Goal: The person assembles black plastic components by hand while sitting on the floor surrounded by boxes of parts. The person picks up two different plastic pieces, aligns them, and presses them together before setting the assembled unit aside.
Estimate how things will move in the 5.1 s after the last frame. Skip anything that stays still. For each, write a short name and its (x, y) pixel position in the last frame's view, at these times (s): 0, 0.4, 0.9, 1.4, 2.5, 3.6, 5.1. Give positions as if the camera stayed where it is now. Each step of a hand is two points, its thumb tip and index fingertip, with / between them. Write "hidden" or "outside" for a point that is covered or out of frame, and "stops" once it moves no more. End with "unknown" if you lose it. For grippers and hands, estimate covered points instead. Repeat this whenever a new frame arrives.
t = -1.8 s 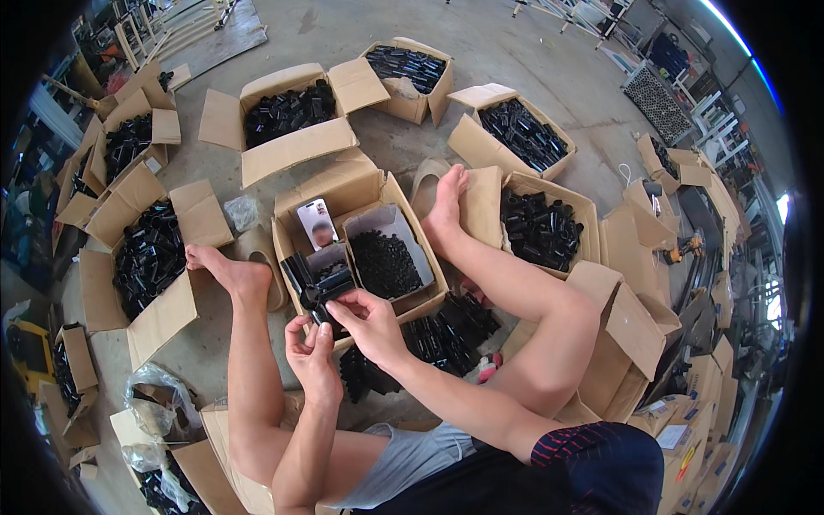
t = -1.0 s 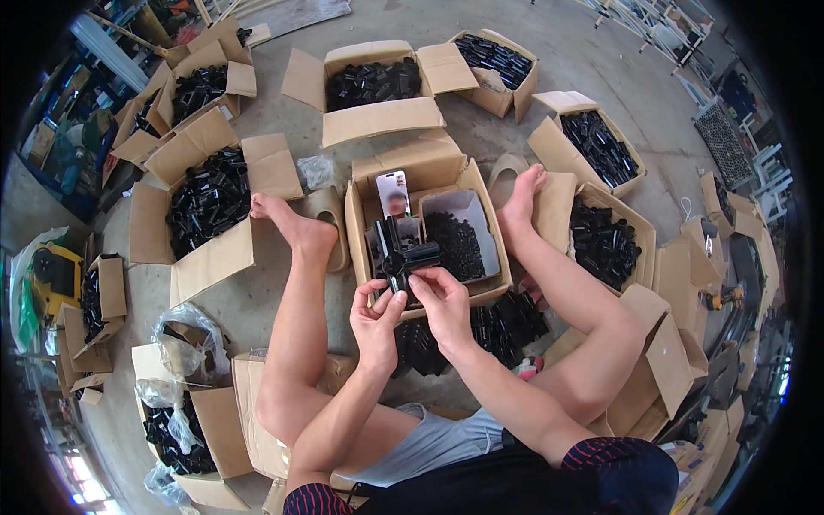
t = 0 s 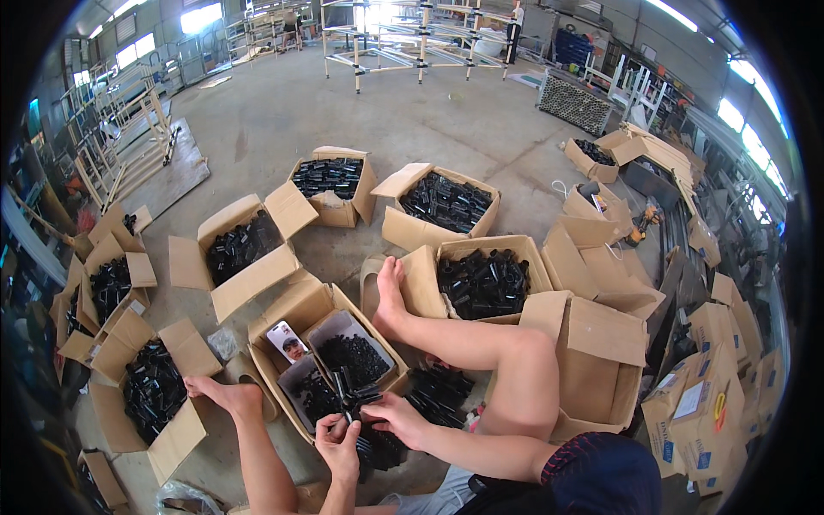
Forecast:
black plastic T-shaped joint assembly: (349, 398) (393, 398) (401, 406) (409, 413) (416, 410) (405, 410) (400, 424)
left hand: (358, 424)/(342, 417) (376, 428)/(369, 416) (470, 397)/(472, 376) (247, 348)/(248, 338) (191, 389)/(192, 379) (354, 459)/(346, 447) (393, 432)/(396, 423)
right hand: (368, 405)/(366, 397) (409, 384)/(408, 381) (429, 378)/(424, 378) (415, 408)/(408, 409) (418, 408)/(410, 409) (407, 414)/(401, 412) (405, 411)/(403, 404)

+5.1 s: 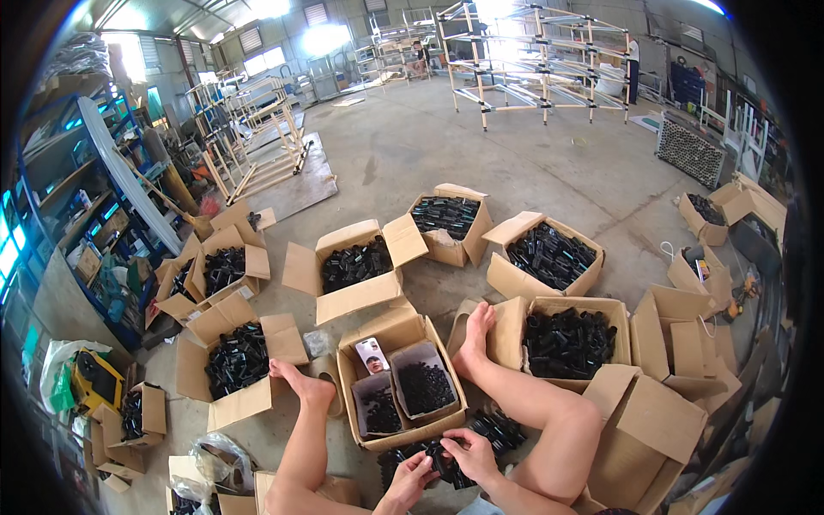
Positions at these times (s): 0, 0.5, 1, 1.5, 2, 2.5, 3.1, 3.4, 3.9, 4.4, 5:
black plastic T-shaped joint assembly: (435, 453) (431, 452) (435, 449) (440, 454) (434, 447) (286, 388) (297, 399) (306, 398) (305, 398) (319, 401) (330, 405)
small black bolt: hidden hidden hidden hidden hidden hidden hidden hidden hidden (352, 382) (338, 399)
left hand: (427, 458)/(434, 452) (414, 451)/(419, 450) (426, 456)/(427, 448) (440, 467)/(440, 456) (437, 460)/(439, 450) (289, 393)/(295, 389) (296, 404)/(301, 399) (306, 403)/(312, 399) (305, 403)/(312, 398) (320, 408)/(325, 402) (332, 413)/(335, 405)
right hand: (442, 442)/(445, 437) (447, 438)/(450, 435) (447, 435)/(449, 435) (452, 438)/(451, 437) (446, 435)/(446, 431) (383, 393)/(381, 389) (388, 396)/(387, 392) (392, 393)/(389, 389) (391, 393)/(389, 389) (350, 390)/(353, 381) (340, 401)/(342, 397)

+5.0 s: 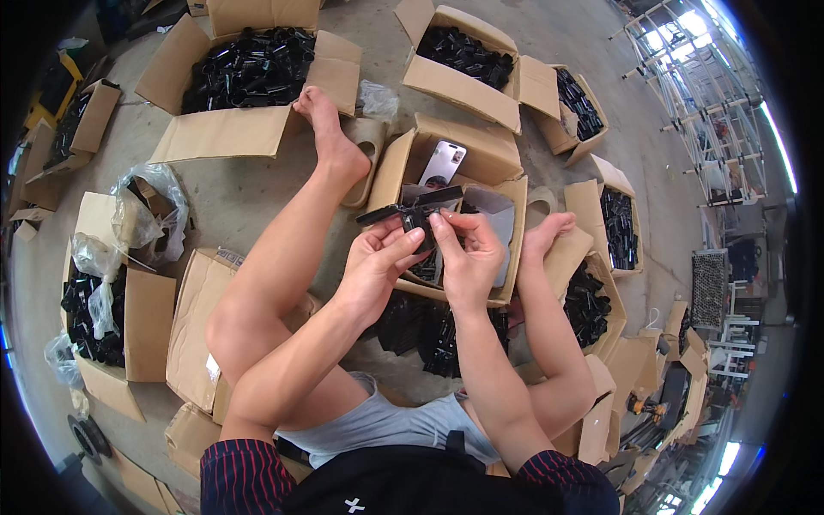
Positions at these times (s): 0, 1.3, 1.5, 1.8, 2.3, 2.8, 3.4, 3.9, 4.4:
black plastic T-shaped joint assembly: (415, 216) (410, 227) (408, 214) (396, 209) (400, 214) (404, 216) (410, 216) stops
left hand: (417, 233)/(420, 219) (398, 226)/(409, 226) (392, 216)/(403, 213) (380, 213)/(392, 210) (387, 218)/(393, 217) (399, 230)/(398, 222) (405, 231)/(400, 222) stops
right hand: (435, 220)/(440, 215) (457, 229)/(452, 223) (486, 238)/(485, 232) (463, 239)/(464, 233) (470, 226)/(473, 223) (417, 225)/(421, 217) (423, 227)/(427, 219) stops

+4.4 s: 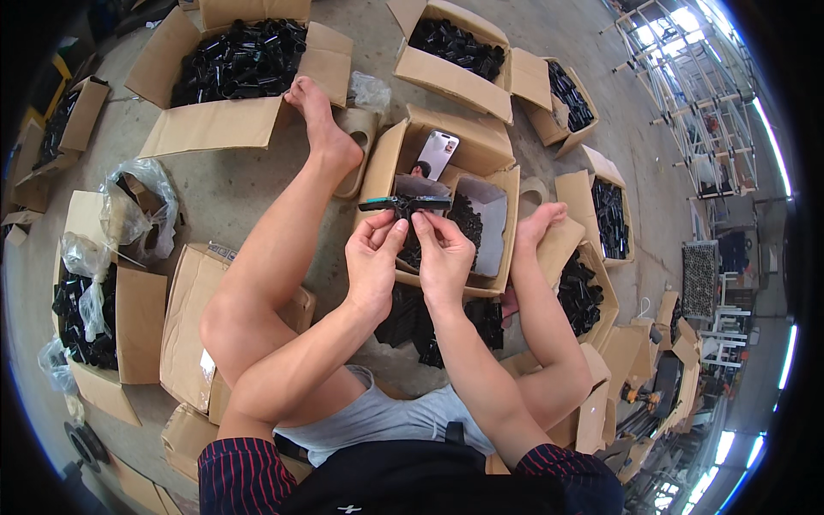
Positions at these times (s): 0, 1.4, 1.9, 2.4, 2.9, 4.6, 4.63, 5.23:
right hand: (417, 217)/(419, 214) (421, 220)/(426, 222) (423, 225)/(428, 219) (424, 223)/(425, 219) (425, 223)/(427, 217) (431, 225)/(428, 222) stops

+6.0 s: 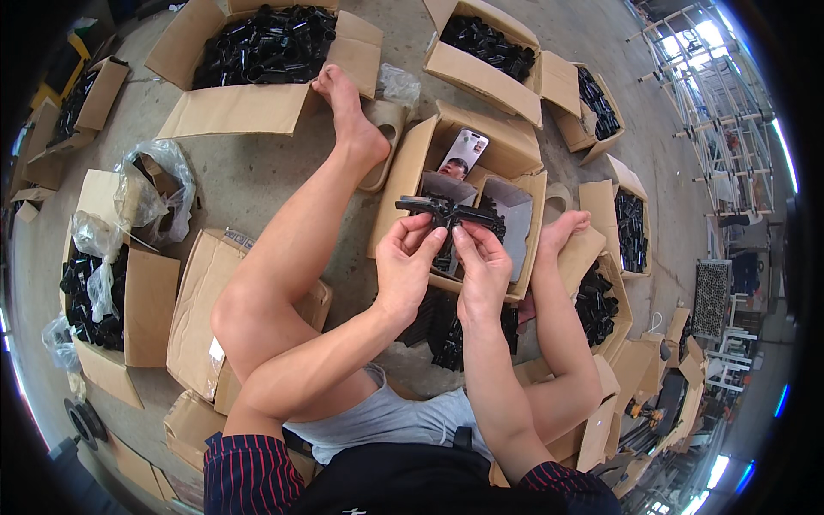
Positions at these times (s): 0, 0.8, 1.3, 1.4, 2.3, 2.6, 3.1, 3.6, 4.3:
right hand: (457, 232)/(459, 223) (457, 227)/(458, 225) (455, 228)/(456, 225) (458, 229)/(458, 226) (458, 227)/(458, 231) (466, 236)/(465, 232) (463, 241)/(467, 232) (464, 238)/(479, 240) (464, 238)/(485, 233)

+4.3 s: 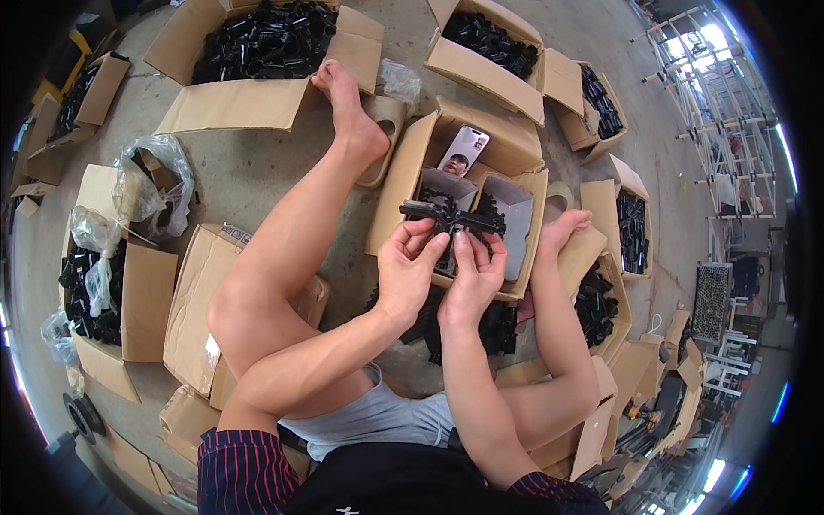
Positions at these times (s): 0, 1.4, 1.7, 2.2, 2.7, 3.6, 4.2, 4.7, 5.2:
black plastic T-shaped joint assembly: (449, 218) (449, 218) (447, 219) (450, 217) (450, 221) (450, 226) (451, 228) (424, 203) (479, 263)
left hand: (442, 237)/(435, 225) (442, 238)/(436, 226) (442, 237)/(435, 226) (442, 236)/(435, 223) (444, 240)/(437, 226) (442, 242)/(437, 229) (445, 245)/(439, 232) (420, 216)/(415, 209) (466, 256)/(468, 258)
right hand: (462, 236)/(484, 231) (462, 230)/(493, 219) (456, 231)/(491, 221) (458, 233)/(497, 219) (460, 235)/(499, 220) (460, 239)/(496, 223) (460, 241)/(496, 225) (503, 269)/(495, 279) (506, 274)/(501, 264)

